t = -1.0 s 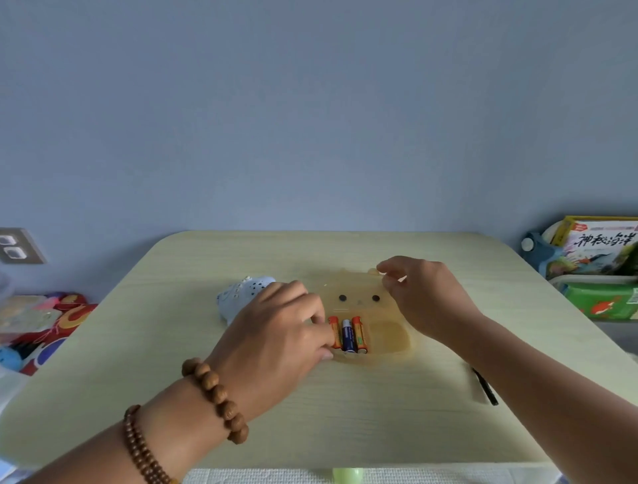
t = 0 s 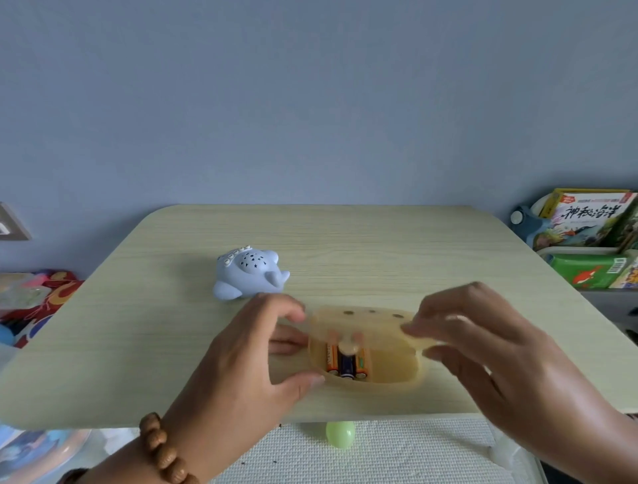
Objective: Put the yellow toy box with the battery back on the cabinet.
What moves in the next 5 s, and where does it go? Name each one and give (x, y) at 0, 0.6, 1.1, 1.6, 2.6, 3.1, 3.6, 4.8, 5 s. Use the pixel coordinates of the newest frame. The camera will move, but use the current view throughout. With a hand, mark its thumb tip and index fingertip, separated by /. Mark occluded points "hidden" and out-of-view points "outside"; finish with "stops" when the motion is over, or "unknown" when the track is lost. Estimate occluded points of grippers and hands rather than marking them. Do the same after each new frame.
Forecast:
yellow bear-face box with batteries: (365, 349) (371, 353) (378, 348) (374, 330) (341, 292) (323, 275) outside hidden hidden
small black screwdriver: (464, 329) (464, 329) (464, 329) (464, 329) (464, 329) (423, 254) outside hidden hidden
left hand: (318, 384)/(309, 325) (349, 383)/(347, 320) (355, 360)/(348, 324) (377, 372)/(366, 316) (347, 354)/(340, 253) (316, 335)/(324, 233) unknown
right hand: (428, 344)/(407, 328) (391, 385)/(379, 326) (390, 430)/(368, 310) (378, 382)/(377, 317) (417, 326)/(454, 259) (425, 270)/(430, 270) outside unknown

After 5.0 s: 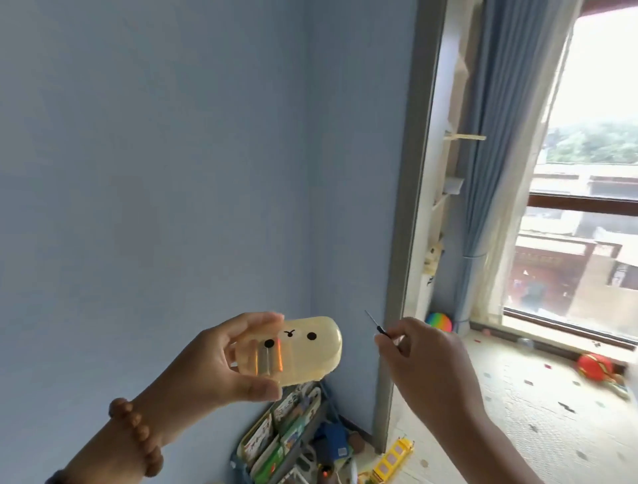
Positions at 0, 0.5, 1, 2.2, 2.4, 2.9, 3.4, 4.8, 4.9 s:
yellow bear-face box with batteries: (289, 351) (580, 307) (586, 261) (575, 206) (564, 196) (545, 189) (491, 186) (437, 193) (436, 194)
small black screwdriver: (381, 330) outside outside (607, 211) (594, 205) (568, 195) (506, 185) (440, 191) (439, 192)
left hand: (283, 405)/(283, 322) (584, 338)/(564, 284) (580, 279)/(578, 246) (573, 214)/(570, 201) (565, 201)/(559, 193) (549, 192)/(539, 188) (496, 191)/(487, 184) (440, 195)/(430, 189) (439, 196)/(429, 190)
right hand: (378, 334)/(383, 343) outside outside (605, 211)/(608, 215) (592, 204)/(596, 208) (567, 196)/(569, 199) (505, 186)/(506, 190) (443, 203)/(445, 197) (442, 204)/(444, 198)

